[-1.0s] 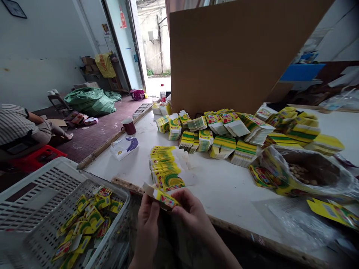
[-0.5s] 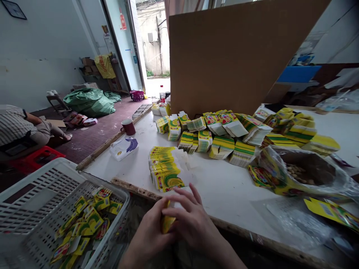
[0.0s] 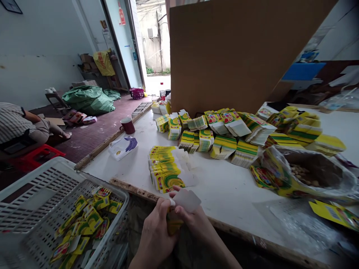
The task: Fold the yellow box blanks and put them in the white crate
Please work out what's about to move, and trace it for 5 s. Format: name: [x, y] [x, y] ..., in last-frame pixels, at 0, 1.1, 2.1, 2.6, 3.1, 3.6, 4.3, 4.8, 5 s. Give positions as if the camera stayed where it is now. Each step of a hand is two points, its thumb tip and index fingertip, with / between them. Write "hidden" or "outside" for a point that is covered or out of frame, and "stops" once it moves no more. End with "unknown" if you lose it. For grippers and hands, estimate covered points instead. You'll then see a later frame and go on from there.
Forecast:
yellow box blank: [172, 182] [172, 182] [151, 213] [166, 198] [167, 201] [172, 211] [170, 212] [163, 204] [92, 205]
left hand: [177, 224]/[175, 205] [111, 201]/[129, 187] [133, 219]/[154, 202] [160, 205]/[162, 196] [147, 201]/[147, 188] [178, 225]/[165, 195] [174, 221]/[165, 198] [167, 211]/[151, 190] [87, 215]/[113, 191]
right hand: [175, 210]/[171, 190] [182, 188]/[181, 183] [158, 236]/[166, 217] [173, 207]/[170, 203] [177, 207]/[173, 202] [182, 207]/[181, 183] [177, 215]/[168, 197] [173, 211]/[175, 186] [180, 188]/[179, 182]

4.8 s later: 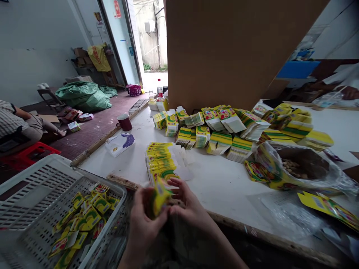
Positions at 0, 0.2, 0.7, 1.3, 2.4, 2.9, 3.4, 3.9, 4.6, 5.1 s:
yellow box blank: [160, 197] [89, 199] hidden hidden hidden hidden hidden hidden hidden hidden
yellow box blank: [168, 177] [168, 177] [163, 182] [157, 200] [165, 210] [169, 210] [125, 220] [75, 232] stops
yellow box blank: hidden hidden hidden [168, 178] [168, 178] [168, 178] [166, 179] [155, 192] [160, 198] [167, 201]
left hand: [163, 203]/[148, 184] [84, 208]/[110, 186] [143, 199]/[147, 185] [153, 197]/[153, 190] [173, 219]/[165, 192] [170, 222]/[167, 193] [101, 196]/[121, 184] [146, 196]/[148, 186] [153, 196]/[154, 191] [173, 217]/[163, 191]
right hand: [169, 204]/[171, 180] [177, 183]/[176, 176] [172, 194]/[179, 192] [168, 204]/[176, 205] [171, 217]/[163, 195] [177, 222]/[167, 214] [176, 184]/[176, 178] [169, 199]/[175, 197] [170, 203]/[174, 204] [176, 207]/[184, 176]

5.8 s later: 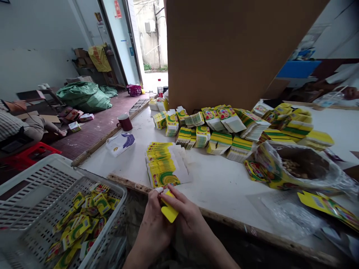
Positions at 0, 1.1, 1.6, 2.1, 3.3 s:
yellow box blank: [168, 178] [167, 178] [142, 211] [155, 197] [165, 211]
left hand: [170, 214]/[164, 190] [133, 189]/[140, 184] [130, 210]/[147, 204] unknown
right hand: [175, 208]/[162, 195] [177, 183]/[180, 182] [148, 243]/[156, 215] [164, 206]/[172, 208] [171, 215]/[160, 193]

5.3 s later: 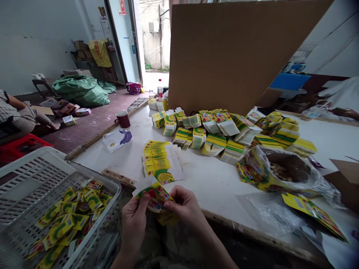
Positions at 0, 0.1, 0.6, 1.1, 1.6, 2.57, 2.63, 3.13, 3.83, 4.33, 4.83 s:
yellow box blank: [155, 197] [158, 192] [167, 199] [160, 200] [161, 198] [82, 223] stops
yellow box blank: [164, 175] [164, 175] [164, 175] [164, 175] [164, 175] [162, 177] [163, 177] [134, 200] [160, 196] [166, 202] [159, 205]
right hand: [164, 202]/[170, 202] [171, 195]/[170, 196] [170, 195]/[174, 173] [168, 205]/[158, 189] [168, 208]/[163, 208] [170, 181]/[171, 177] [170, 182]/[171, 178] [149, 220]/[155, 211] [174, 195]/[170, 198] [165, 195]/[160, 185] [163, 209]/[152, 194]

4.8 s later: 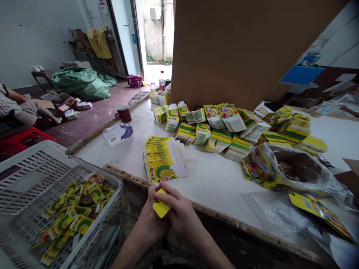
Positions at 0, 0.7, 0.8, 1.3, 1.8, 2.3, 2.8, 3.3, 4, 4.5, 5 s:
yellow box blank: [162, 203] [130, 183] [87, 185] hidden hidden hidden hidden hidden hidden hidden hidden
yellow box blank: [165, 172] [165, 172] [164, 173] [161, 175] [152, 190] [161, 201] [174, 205] [165, 195] [114, 177] hidden hidden
yellow box blank: hidden hidden hidden hidden [165, 172] [165, 172] [165, 172] [165, 172] [165, 172] [158, 180] [153, 192]
left hand: [172, 209]/[166, 187] [138, 191]/[136, 174] [97, 188]/[120, 174] [139, 190]/[144, 179] [147, 190]/[149, 185] [169, 216]/[164, 187] [170, 214]/[175, 192] [164, 209]/[163, 186] [103, 188]/[123, 176] [144, 189]/[146, 178] [152, 194]/[150, 189]
right hand: [165, 207]/[154, 192] [170, 186]/[172, 170] [172, 179]/[173, 173] [169, 188]/[175, 187] [158, 205]/[164, 199] [170, 202]/[168, 188] [177, 198]/[167, 182] [170, 204]/[162, 185] [171, 177]/[174, 172] [170, 188]/[174, 188] [161, 206]/[162, 197]

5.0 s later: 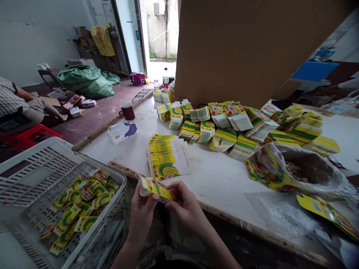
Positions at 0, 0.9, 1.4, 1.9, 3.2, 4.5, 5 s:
yellow box blank: [156, 190] [176, 201] [169, 193] [169, 193] [71, 204] hidden hidden
yellow box blank: [168, 170] [168, 170] [168, 170] [168, 170] [167, 170] [167, 181] [171, 189]
left hand: [155, 191]/[153, 186] [173, 211]/[175, 187] [165, 203]/[164, 185] [167, 203]/[164, 182] [112, 186]/[132, 174] [152, 187]/[145, 171] [169, 199]/[163, 180]
right hand: [164, 204]/[166, 195] [176, 194]/[167, 181] [177, 198]/[169, 179] [175, 201]/[169, 181] [175, 174]/[175, 170] [179, 186]/[177, 187] [178, 189]/[170, 177]

